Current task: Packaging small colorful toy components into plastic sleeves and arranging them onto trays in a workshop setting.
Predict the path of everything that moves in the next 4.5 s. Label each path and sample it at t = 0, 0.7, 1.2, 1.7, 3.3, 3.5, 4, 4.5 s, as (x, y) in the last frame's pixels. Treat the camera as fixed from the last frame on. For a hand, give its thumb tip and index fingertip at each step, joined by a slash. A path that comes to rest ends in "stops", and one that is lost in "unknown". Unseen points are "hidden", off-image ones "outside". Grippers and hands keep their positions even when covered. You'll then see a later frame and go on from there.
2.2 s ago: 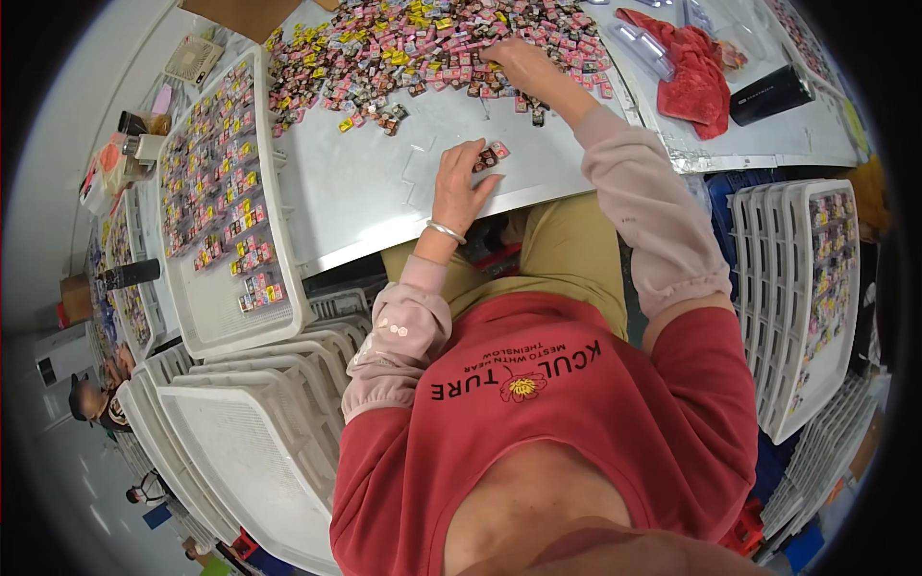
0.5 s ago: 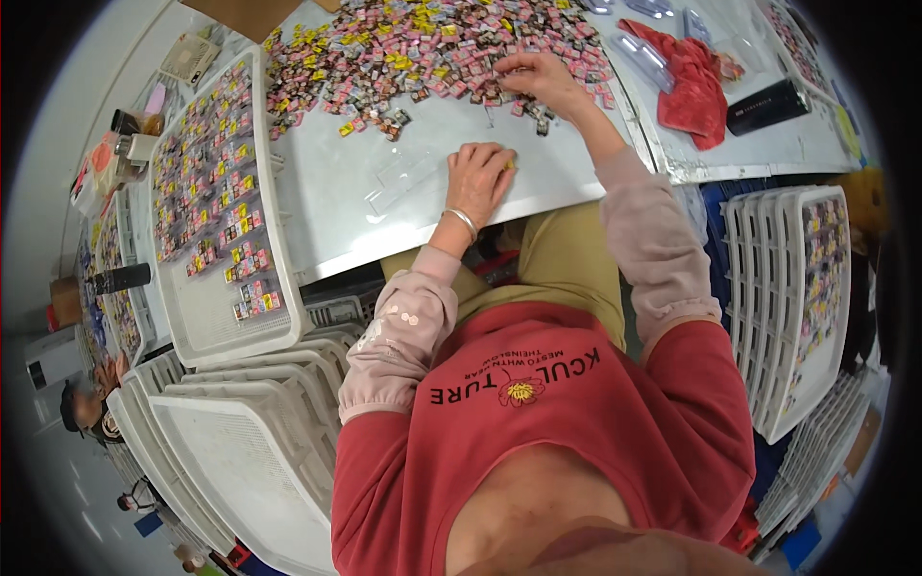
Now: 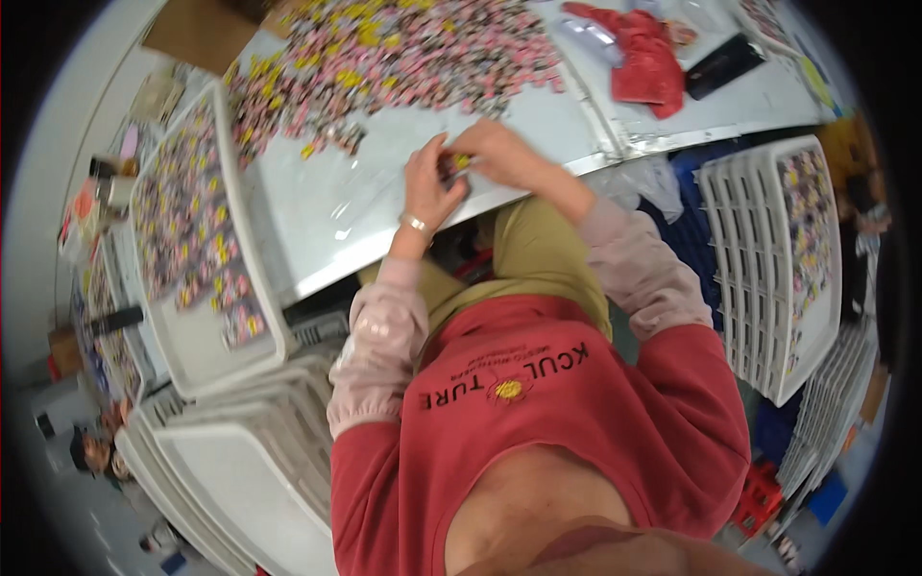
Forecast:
left hand: (457, 176)/(441, 137) (449, 175)/(444, 156) (436, 172)/(420, 144) (441, 193)/(418, 163) (430, 206)/(418, 185) (440, 203)/(422, 177) (421, 214)/(404, 180) (422, 195)/(416, 174)
right hand: (470, 158)/(449, 150) (463, 173)/(457, 171) (439, 174)/(433, 160) (489, 152)/(472, 132) (450, 30)/(438, 23) outside (476, 1)/outside (486, 147)/(479, 133)

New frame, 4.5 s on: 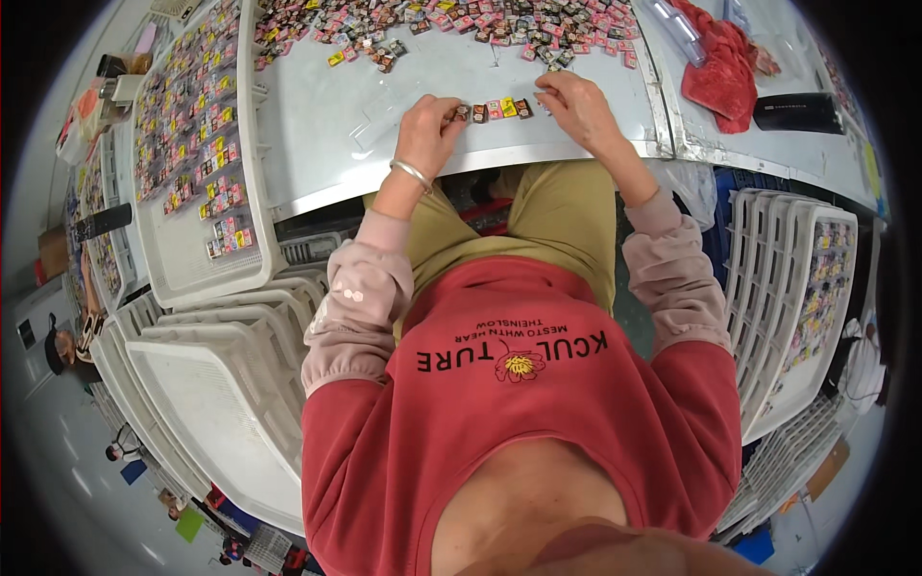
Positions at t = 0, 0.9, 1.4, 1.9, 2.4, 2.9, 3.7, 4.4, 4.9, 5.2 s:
clear plastic sleeve: (377, 127) (383, 115) (386, 110) (377, 112) (378, 107) (378, 107) (379, 98) (390, 109) stops
dark brown toy piece: (462, 112) (470, 59) stops
black toy piece: hidden hidden hidden hidden hidden (577, 104) (545, 99) (549, 106) stops
left hand: (459, 127)/(459, 103) (443, 128)/(432, 101) (380, 132)/(379, 123) (368, 122)/(371, 105) (466, 123)/(466, 103) (471, 125)/(473, 97) (400, 128)/(399, 110) (489, 133)/(481, 96) (484, 131)/(483, 99) (484, 126)/(483, 99)
right hand: (543, 97)/(540, 81) (542, 118)/(534, 86) (452, 110)/(452, 101) (567, 36)/(560, 25) (583, 73)/(582, 67) (572, 110)/(570, 91) (545, 120)/(536, 83) (555, 99)/(544, 70) (528, 35)/(524, 28) outside

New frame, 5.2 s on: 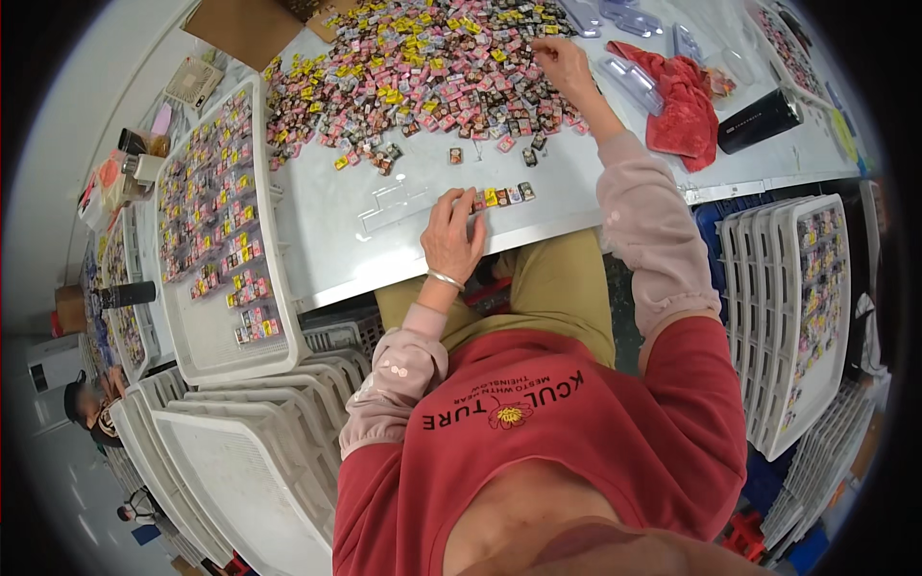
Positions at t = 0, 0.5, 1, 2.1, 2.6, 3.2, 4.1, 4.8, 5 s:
clear plastic sleeve: (393, 204) (393, 204) (393, 204) (393, 204) (393, 204) (402, 211) (412, 200) hidden hidden
yellow toy piece: (490, 197) (490, 197) (490, 197) hidden (388, 213) (390, 209) hidden hidden hidden
brown and pink toy piece: (503, 197) (503, 197) (503, 197) (504, 202) (393, 214) (390, 213) hidden hidden (385, 214)
gray toy piece: (514, 194) (514, 194) (514, 194) (515, 198) (406, 206) (407, 204) (407, 196) (402, 183) (400, 178)
black toy piece: (526, 190) (526, 190) (526, 190) hidden hidden hidden (409, 202) (401, 205) (398, 207)
blue-gray toy piece: hidden hidden (548, 181) hidden hidden hidden hidden hidden (431, 189)
left hand: (476, 217)/(473, 192) (484, 216)/(480, 192) (491, 213)/(476, 178) (485, 206)/(494, 196) (387, 217)/(389, 200) (387, 212)/(388, 195) (405, 205)/(401, 193) (410, 177)/(404, 171) (398, 176)/(394, 169)
right hand: (537, 51)/(530, 45) (521, 44)/(514, 33) (551, 184)/(542, 168) (520, 202)/(508, 185) (417, 204)/(404, 193) (420, 201)/(403, 194) (435, 192)/(420, 184) (434, 191)/(429, 188) (437, 183)/(431, 180)

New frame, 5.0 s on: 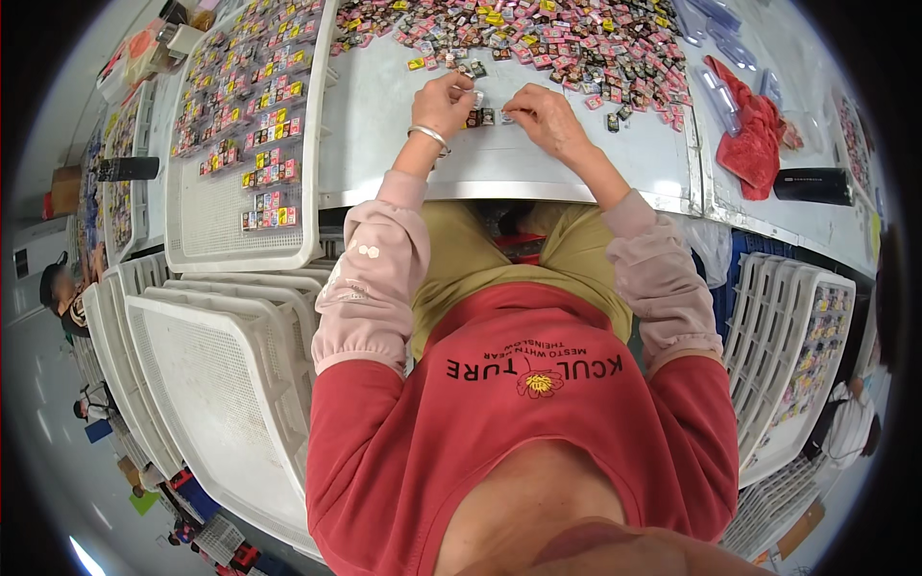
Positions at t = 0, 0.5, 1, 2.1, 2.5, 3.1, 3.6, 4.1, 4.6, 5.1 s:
brown and orange toy piece: hidden hidden hidden (449, 152) (479, 148) (544, 135) (504, 118) stops
gray toy piece: (477, 96) (486, 97) (500, 114) (491, 118) stops
left hand: (471, 96)/(468, 87) (473, 94)/(475, 88) (486, 133)/(489, 116) (448, 161)/(437, 152) (463, 150)/(484, 147) (465, 141)/(471, 142) (497, 141)/(500, 114) (504, 147)/(497, 103) (500, 143)/(501, 118) (407, 125)/(404, 101)
right hand: (513, 114)/(507, 109) (492, 104)/(486, 86) (507, 118)/(498, 102) (450, 157)/(446, 140) (480, 161)/(475, 130) (535, 146)/(536, 127) (516, 123)/(508, 108) (518, 120)/(516, 109) (518, 117)/(512, 109) (552, 115)/(531, 90)

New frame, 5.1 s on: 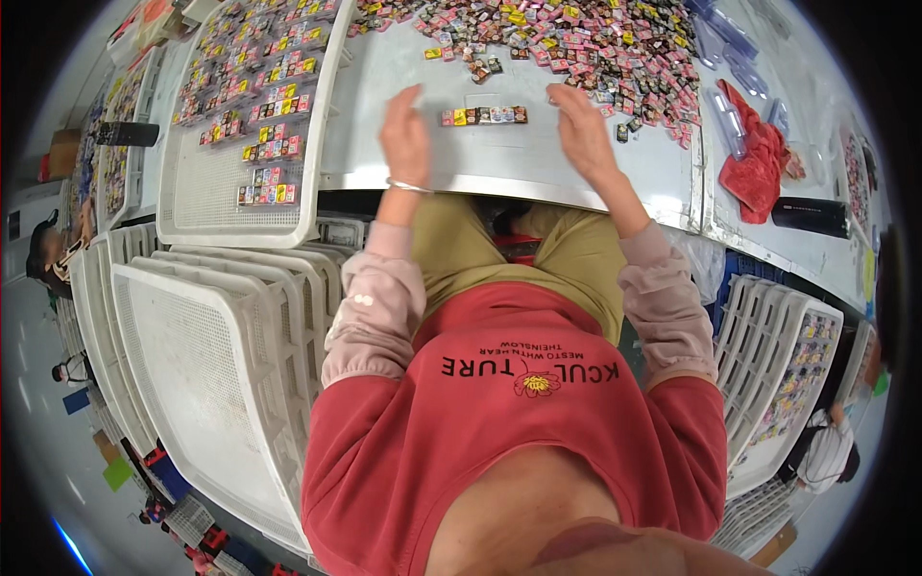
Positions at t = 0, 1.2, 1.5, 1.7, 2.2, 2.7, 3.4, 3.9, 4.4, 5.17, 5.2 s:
clear plastic sleeve: (484, 111) (516, 126) (512, 129) (515, 129) hidden hidden (526, 132) (528, 132) (532, 138) hidden hidden
brown and orange toy piece: (520, 115) hidden hidden hidden hidden hidden (552, 146) (551, 147) (549, 150) hidden hidden
yellow toy piece: (460, 117) (503, 133) (504, 134) (507, 134) hidden hidden hidden hidden hidden (490, 135) (491, 134)
brown and pink toy piece: (473, 117) (508, 132) (517, 136) (518, 135) hidden hidden (516, 138) hidden hidden hidden hidden
black toy piece: (484, 115) hidden hidden (528, 134) hidden hidden (528, 141) hidden hidden hidden hidden
left hand: (417, 113)/(417, 88) (471, 160)/(490, 132) (484, 154)/(495, 127) (487, 157)/(498, 128) (503, 160)/(512, 133) (496, 161)/(505, 134) (491, 159)/(507, 130) (512, 165)/(519, 129) (522, 163)/(534, 138) (484, 162)/(482, 134) (485, 162)/(483, 135)
right hand: (564, 118)/(546, 92) (550, 162)/(519, 131) (536, 132)/(513, 115) (537, 129)/(514, 115) (535, 148)/(518, 131) (516, 142)/(511, 132) (551, 133)/(537, 117) (556, 156)/(546, 128) (547, 164)/(549, 134) (496, 134)/(502, 130) (497, 133)/(503, 129)

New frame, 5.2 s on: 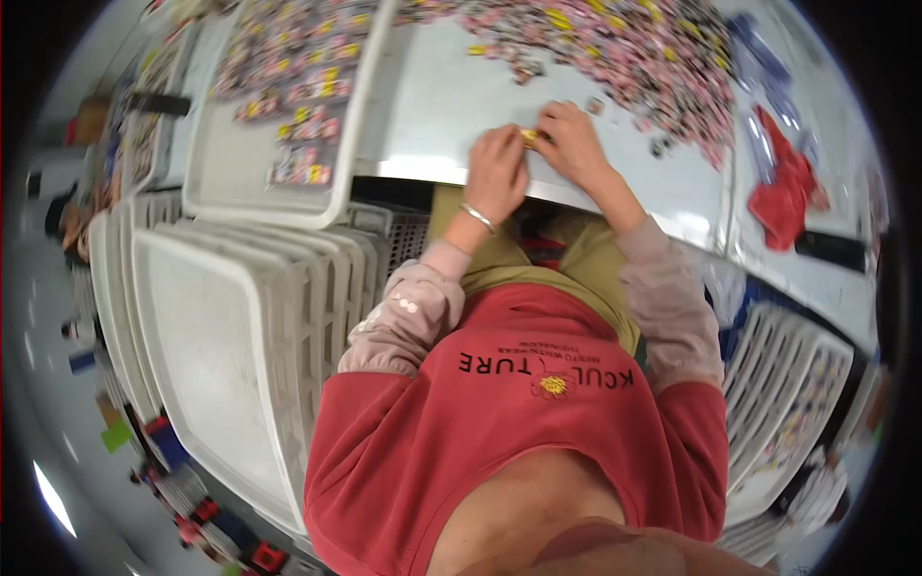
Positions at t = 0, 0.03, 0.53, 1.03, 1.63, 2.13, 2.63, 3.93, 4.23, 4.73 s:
yellow toy piece: (529, 138) (530, 137) (531, 139) (529, 103) hidden hidden (532, 143) hidden hidden hidden
left hand: (521, 163)/(522, 136) (522, 164)/(523, 137) (521, 164)/(523, 133) (530, 109)/(529, 101) (530, 133)/(529, 126) (534, 135)/(528, 131) (518, 138)/(522, 134) (515, 153)/(521, 142) stops
right hand: (535, 138)/(541, 134) (536, 137)/(542, 134) (536, 136)/(532, 122) (539, 105)/(535, 94) (590, 130)/(586, 120) (593, 139)/(588, 130) (588, 144)/(587, 127) (533, 144)/(526, 138) (541, 139)/(536, 126) (531, 144)/(522, 134)

